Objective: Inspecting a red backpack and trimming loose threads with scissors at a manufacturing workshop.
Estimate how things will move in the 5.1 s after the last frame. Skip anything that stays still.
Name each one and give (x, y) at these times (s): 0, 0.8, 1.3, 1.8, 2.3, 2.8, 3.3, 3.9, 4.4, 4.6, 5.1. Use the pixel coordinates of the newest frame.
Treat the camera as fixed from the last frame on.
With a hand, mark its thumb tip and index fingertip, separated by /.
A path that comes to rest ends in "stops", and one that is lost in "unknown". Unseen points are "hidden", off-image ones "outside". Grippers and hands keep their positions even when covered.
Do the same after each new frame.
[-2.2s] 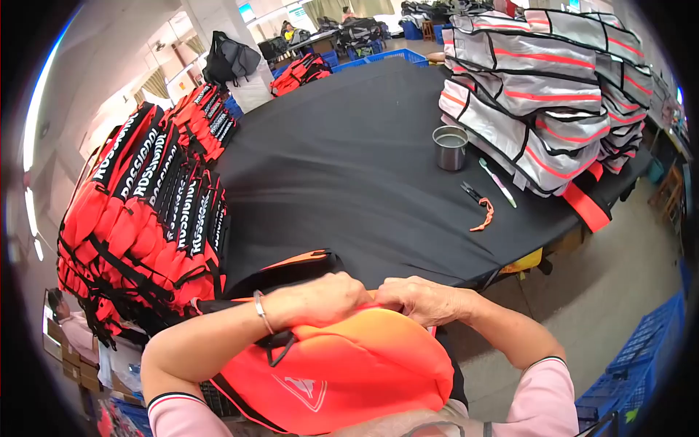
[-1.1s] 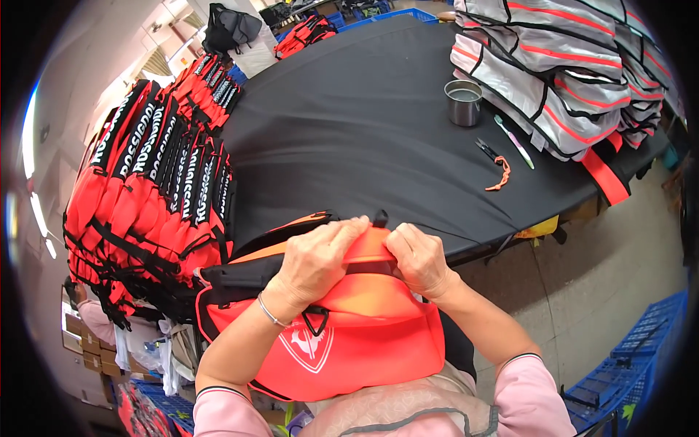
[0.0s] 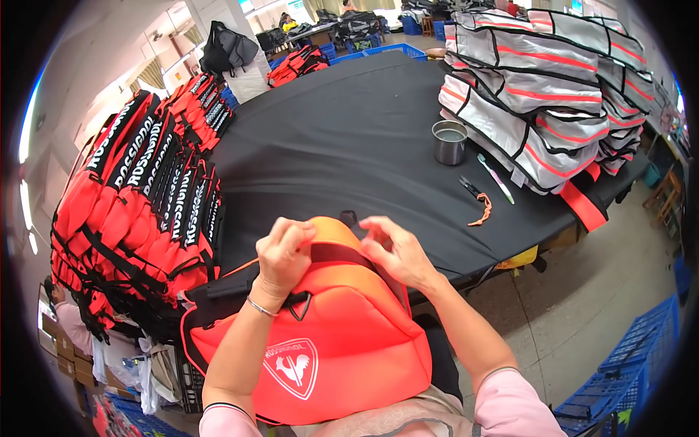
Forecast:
red backpack: (322, 333) (325, 336) (325, 329) (325, 332) (324, 329) (323, 329) (323, 326) (324, 326) (331, 324) stops
left hand: (306, 232)/(308, 234) (368, 249)/(358, 250) (342, 244)/(339, 243) (371, 265)/(366, 263) (372, 264)/(365, 265) (375, 297)/(375, 287) (379, 266)/(373, 266) (388, 273)/(385, 272) (348, 325)/(354, 318) (375, 317)/(398, 298) (400, 304)/(387, 309)
right hand: (365, 245)/(365, 225) (377, 265)/(378, 260) (379, 287)/(383, 290) (372, 282)/(376, 274) (386, 311)/(377, 311) (379, 316)/(379, 315) (393, 307)/(398, 305) (403, 320)/(409, 320) (419, 301)/(424, 301) (411, 306)/(418, 306) (411, 310)/(399, 311)

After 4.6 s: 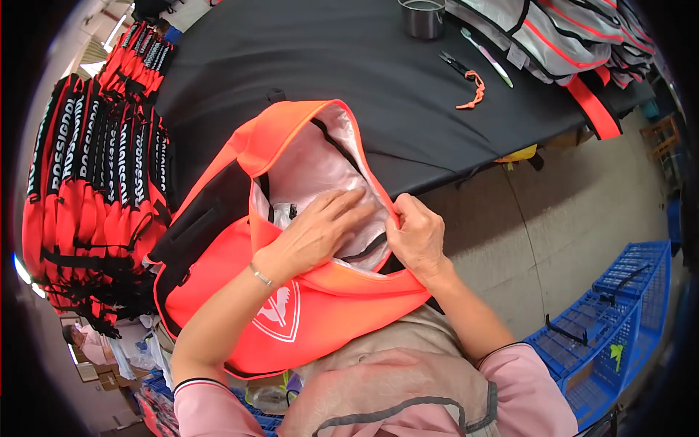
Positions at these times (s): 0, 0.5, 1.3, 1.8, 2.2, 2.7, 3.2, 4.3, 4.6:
red backpack: (295, 246) (294, 248) (289, 254) (284, 252) (271, 261) (279, 264) (279, 273) (200, 249) (237, 165)
left hand: (348, 233)/(372, 207) (375, 213)/(361, 220) (356, 242)/(359, 248) (369, 280)/(353, 252) (330, 291)/(326, 279) (357, 282)/(344, 255) (325, 270)/(338, 263) (158, 283)/(213, 239) (163, 251)/(140, 237)
right hand: (390, 214)/(399, 213) (390, 220)/(377, 221) (369, 247)/(388, 272) (352, 228)/(362, 256) (339, 235)/(353, 265) (341, 230)/(354, 259) (331, 229)/(342, 258) (311, 153)/(326, 168) outside

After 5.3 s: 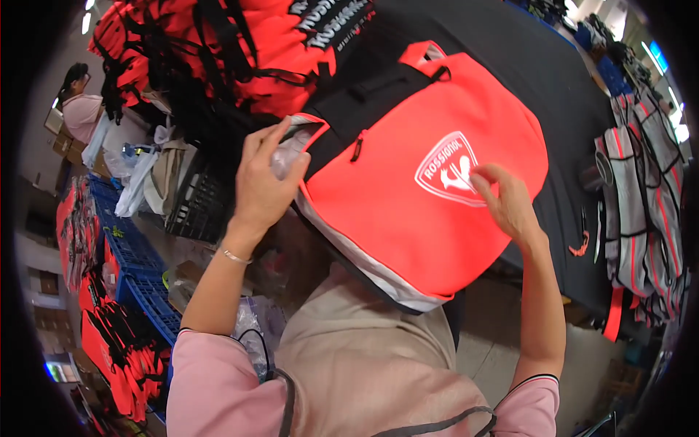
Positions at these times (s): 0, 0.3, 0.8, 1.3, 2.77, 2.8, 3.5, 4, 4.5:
red backpack: (415, 175) (436, 172) (487, 191) (463, 192) (487, 138) (492, 136) (502, 125) (507, 130) (499, 212)
left hand: (304, 158)/(289, 121) (382, 298)/(398, 266) (375, 267)/(379, 240) (357, 294)/(368, 275) (420, 118)/(443, 109) (446, 105)/(470, 95) (510, 59)/(526, 53) (411, 144)/(418, 85) (482, 285)/(482, 251)
right hand: (471, 184)/(476, 173) (406, 298)/(409, 288) (392, 304)/(404, 268) (372, 323)/(387, 301) (479, 192)/(484, 181) (492, 172)/(493, 162) (574, 112)/(593, 126) (658, 143)/(668, 161) (478, 291)/(510, 213)

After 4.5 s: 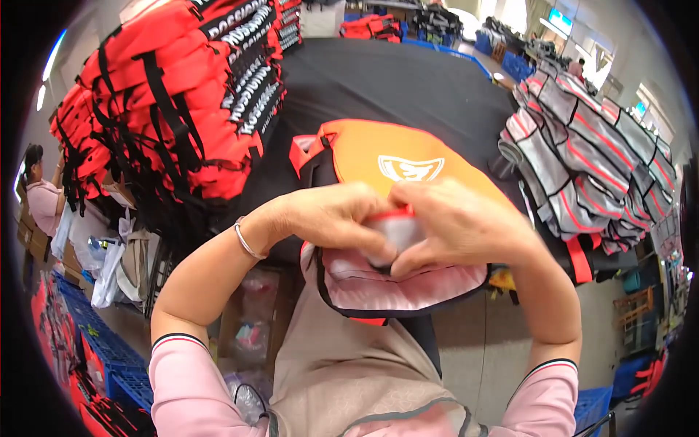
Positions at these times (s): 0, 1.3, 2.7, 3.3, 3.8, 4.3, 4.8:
red backpack: (393, 213) (429, 198) (399, 192) (421, 146) (352, 217) (356, 242) (360, 244)
left hand: (396, 259)/(395, 244) (414, 129)/(415, 145) (378, 118)/(359, 70) (237, 20)/outside (270, 118)/(273, 122) (304, 200)/(304, 183) (389, 153)/(392, 146)
right hand: (403, 271)/(406, 213) (482, 126)/(482, 126) (481, 162)/(490, 150) (550, 72)/(539, 62) (426, 124)/(422, 121) (394, 226)/(394, 205) (412, 166)/(413, 162)

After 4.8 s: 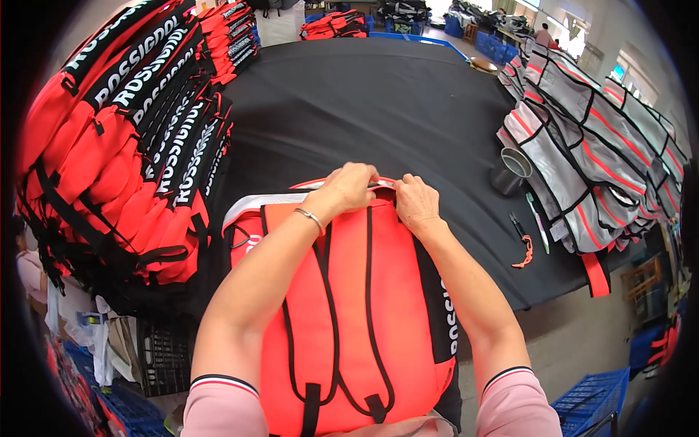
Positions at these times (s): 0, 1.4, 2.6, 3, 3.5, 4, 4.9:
red backpack: (347, 306) (388, 331) (357, 320) (348, 310) (337, 325) (328, 345) (319, 371)
left hand: (367, 191)/(371, 179) (349, 404)/(348, 394) (282, 219)/(297, 184) (283, 188)/(279, 159) (288, 192)/(281, 176) (281, 217)/(285, 208) (286, 312)/(323, 268)
right hand: (400, 196)/(400, 191) (365, 408)/(384, 394) (441, 246)/(442, 252) (411, 180)/(422, 156) (303, 192)/(292, 167) (332, 209)/(303, 184) (255, 203)/(302, 207)

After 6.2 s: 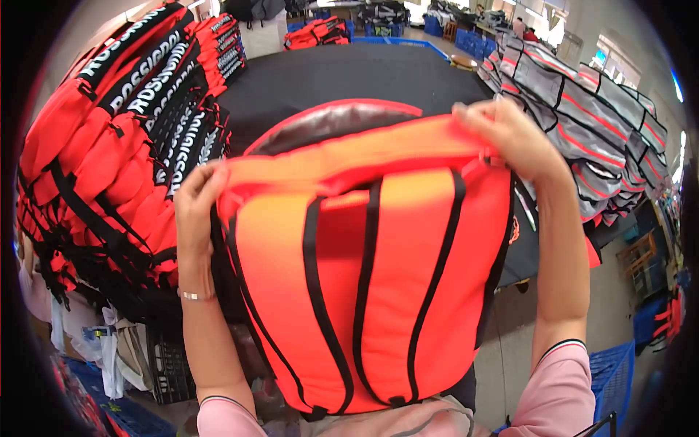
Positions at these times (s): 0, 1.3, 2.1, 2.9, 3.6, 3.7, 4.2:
red backpack: (360, 257) (361, 289) (375, 295) (361, 309) stops
thread snips with orange cord: (512, 218) (512, 218) (499, 210) (421, 210) (446, 198) (436, 192) (428, 204)
left hand: (221, 170)/(229, 165) (312, 170)/(299, 157) (410, 214)/(399, 187) (401, 259)/(387, 231) (395, 269)/(391, 257) (396, 268)/(391, 257) (391, 240)/(383, 234)
right hand: (452, 117)/(465, 147) (360, 155)/(369, 141) (497, 219)/(501, 211) (404, 226)/(418, 203) (431, 209)/(444, 212) (413, 207)/(435, 198) (408, 223)/(424, 209)

